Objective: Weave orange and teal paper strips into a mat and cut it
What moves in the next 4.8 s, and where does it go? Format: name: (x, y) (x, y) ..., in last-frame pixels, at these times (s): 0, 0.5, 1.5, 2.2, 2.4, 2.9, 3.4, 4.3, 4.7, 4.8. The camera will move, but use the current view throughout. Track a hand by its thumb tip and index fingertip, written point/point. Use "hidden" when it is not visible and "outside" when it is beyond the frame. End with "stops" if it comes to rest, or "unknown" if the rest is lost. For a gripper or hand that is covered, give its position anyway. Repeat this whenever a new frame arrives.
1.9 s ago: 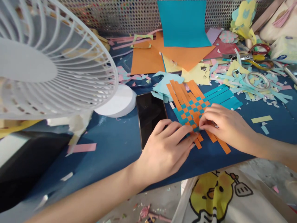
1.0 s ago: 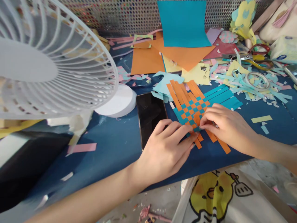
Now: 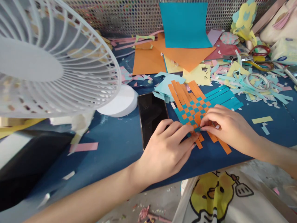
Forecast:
left hand: (192, 140)/(197, 137) (192, 140)/(197, 137) (191, 141)/(196, 138) (191, 141)/(196, 139) (191, 141)/(196, 139) (191, 141)/(197, 138) (191, 139)/(198, 134) (192, 136)/(194, 140) (190, 135)/(191, 142) (190, 136)/(191, 142)
right hand: (202, 126)/(205, 128) (203, 123)/(205, 128) (203, 122)/(206, 128) (202, 124)/(206, 130) (202, 123)/(205, 130) (203, 122)/(206, 128) (210, 124)/(203, 130) (209, 120)/(202, 128) (200, 118)/(202, 123) (198, 116)/(201, 121)

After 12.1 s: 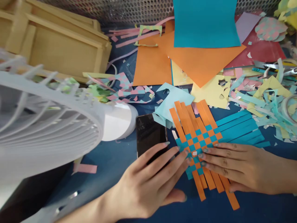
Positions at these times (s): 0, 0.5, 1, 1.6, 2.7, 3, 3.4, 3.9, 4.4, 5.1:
roll of white tape: (291, 109) (291, 109) (291, 109) (291, 109) (285, 88) (288, 89) (290, 100) (287, 99) outside (286, 106)
left hand: (186, 194)/(187, 165) (188, 197)/(189, 162) (185, 193)/(189, 157) (190, 191)/(193, 164) (276, 137)/(271, 139) outside outside outside unknown
right hand: (225, 189)/(201, 167) (225, 189)/(202, 168) (226, 188)/(202, 167) (225, 184)/(207, 172) outside outside outside outside outside unknown

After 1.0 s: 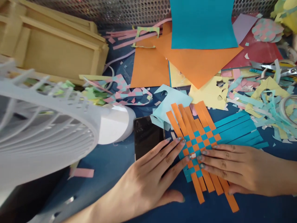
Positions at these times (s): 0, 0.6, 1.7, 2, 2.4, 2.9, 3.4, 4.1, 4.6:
roll of white tape: (290, 111) (290, 111) (281, 89) (284, 89) (286, 100) (284, 100) outside (284, 106) (284, 106)
left hand: (184, 196)/(188, 159) (189, 194)/(191, 166) (274, 138)/(269, 140) outside outside outside unknown
right hand: (225, 191)/(201, 169) (225, 187)/(206, 174) outside outside outside outside outside unknown

